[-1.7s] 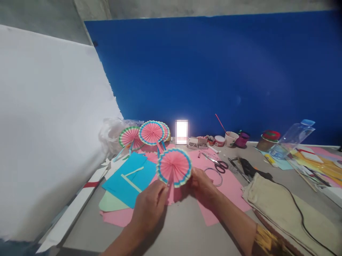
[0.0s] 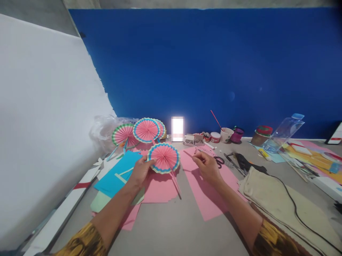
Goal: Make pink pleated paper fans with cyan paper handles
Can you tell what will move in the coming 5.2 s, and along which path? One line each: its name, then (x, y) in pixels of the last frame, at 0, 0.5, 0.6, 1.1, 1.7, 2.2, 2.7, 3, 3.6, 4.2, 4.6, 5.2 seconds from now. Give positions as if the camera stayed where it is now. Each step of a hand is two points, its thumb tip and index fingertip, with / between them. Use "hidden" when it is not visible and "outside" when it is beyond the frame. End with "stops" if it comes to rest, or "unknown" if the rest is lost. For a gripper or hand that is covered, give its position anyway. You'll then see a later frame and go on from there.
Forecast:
pink pleated paper fan with cyan rim: (164, 159) (164, 158) (164, 159) (162, 156) (165, 158) (165, 170) stops
pink paper handle strip: (193, 157) (184, 169) (185, 170) (192, 178) (194, 176) (185, 171) hidden hidden hidden (191, 154) (212, 153) (186, 157)
thin roll of double-sided tape: (210, 172) (210, 172) (210, 172) (210, 172) (210, 172) (210, 172) (210, 172) (210, 172) (210, 172) (210, 172) (210, 172) (195, 166)
left hand: (159, 159)/(157, 157) (161, 163)/(161, 159) (161, 164)/(160, 160) (157, 163)/(155, 163) (160, 163)/(157, 163) (161, 164)/(158, 159) (180, 166)/(179, 178) (175, 169)/(175, 176) (164, 158)/(165, 165) (162, 148)/(163, 154) (164, 157)/(164, 155) (177, 161)/(177, 166)
right hand: (194, 158)/(194, 162) (185, 166)/(187, 172) (185, 167)/(187, 173) (183, 168)/(186, 174) (184, 167)/(186, 170) (184, 168)/(185, 173) (182, 175)/(182, 177) (183, 177)/(183, 182) (188, 180)/(183, 175) (192, 164)/(192, 166) (217, 154)/(216, 157) (201, 158)/(202, 161)

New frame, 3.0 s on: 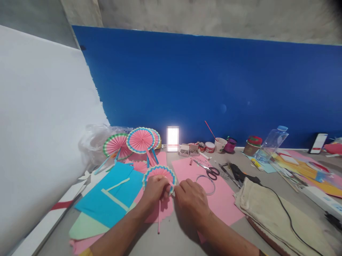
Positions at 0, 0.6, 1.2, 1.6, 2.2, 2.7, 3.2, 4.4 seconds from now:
pink paper handle strip: hidden hidden (180, 166) (203, 165) (188, 172) stops
thin roll of double-sided tape: (205, 185) (205, 185) (205, 185) (205, 185) (191, 179) (185, 174) (188, 186) (182, 194)
left hand: (170, 182)/(170, 190) (160, 171)/(160, 178) (158, 160)/(158, 166) (159, 169)/(159, 167) (173, 174)/(173, 179) (175, 173)/(172, 180) (168, 172)/(166, 176) (158, 181)/(158, 185)
right hand: (179, 192)/(179, 197) (184, 194)/(179, 189) (188, 177)/(188, 179) (213, 165)/(212, 168) (197, 170)/(198, 173) (184, 182)/(186, 186) (186, 179)/(190, 185) (175, 198)/(178, 205)

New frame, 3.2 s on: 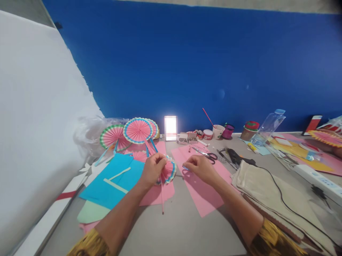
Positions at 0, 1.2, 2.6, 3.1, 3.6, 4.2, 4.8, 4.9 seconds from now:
thin roll of double-sided tape: (188, 171) (182, 179) (204, 153) (216, 170) (221, 172) (217, 176) stops
left hand: (167, 159)/(165, 164) (158, 169)/(158, 172) (161, 155)/(159, 161) (169, 160)/(166, 166) (170, 161)/(165, 165) (165, 159)/(169, 155) (158, 170)/(163, 168) (160, 171)/(163, 163)
right hand: (185, 165)/(189, 170) (175, 183)/(179, 189) (208, 144)/(205, 144) (208, 178)/(206, 146) (216, 162)/(214, 165) (181, 162)/(181, 167) (166, 180)/(169, 177) (168, 181)/(168, 179)

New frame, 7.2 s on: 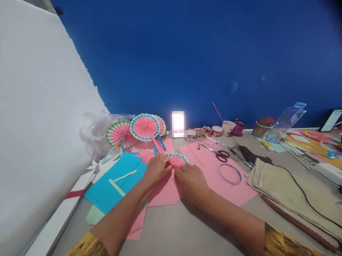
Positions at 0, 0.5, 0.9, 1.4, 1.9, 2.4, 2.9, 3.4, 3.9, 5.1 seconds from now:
left hand: (167, 166)/(169, 169) (170, 167)/(171, 171) (172, 167)/(170, 172) (173, 169)/(172, 173) (173, 170)/(170, 173) (172, 171)/(169, 173) (167, 172)/(168, 174) (167, 172)/(168, 174) (166, 173)/(166, 173) (173, 166)/(168, 167)
right hand: (177, 177)/(178, 179) (179, 169)/(181, 171) (180, 168)/(181, 170) (178, 168)/(181, 170) (179, 169)/(180, 171) (182, 170)/(182, 170) (188, 169)/(188, 169) (188, 169)/(189, 169) (195, 162)/(192, 161) (197, 147)/(195, 148)

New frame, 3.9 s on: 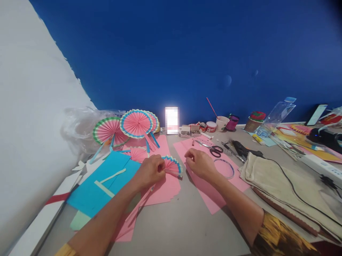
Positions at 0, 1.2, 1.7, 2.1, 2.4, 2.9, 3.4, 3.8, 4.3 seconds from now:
pink pleated paper fan with cyan rim: (169, 166) (162, 164) (170, 171) (171, 172) (173, 171) (173, 170) (172, 171) stops
left hand: (159, 171)/(159, 172) (166, 164)/(161, 166) (171, 172)/(169, 171) (175, 170)/(169, 171) (173, 172)/(169, 171) (176, 172)/(170, 173) stops
right hand: (189, 159)/(186, 159) (191, 144)/(189, 145) (174, 158)/(179, 167) (175, 158)/(179, 168) (181, 155)/(185, 163) (190, 146)/(186, 159) (181, 161)/(178, 166) (179, 166)/(178, 172) (179, 167)/(177, 173)

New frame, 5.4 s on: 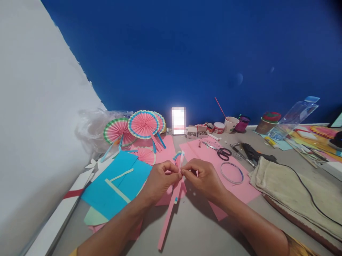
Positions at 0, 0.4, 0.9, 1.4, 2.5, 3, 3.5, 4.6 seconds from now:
pink pleated paper fan with cyan rim: (178, 176) (178, 176) (178, 175) (179, 175) (179, 177) (179, 177) (178, 176) (177, 183)
right hand: (185, 170)/(183, 177) (186, 171)/(184, 177) (186, 170)/(183, 176) (186, 169)/(183, 176) (186, 171)/(183, 177) (185, 171)/(184, 177) (186, 171)/(183, 176) (201, 158)/(201, 162)

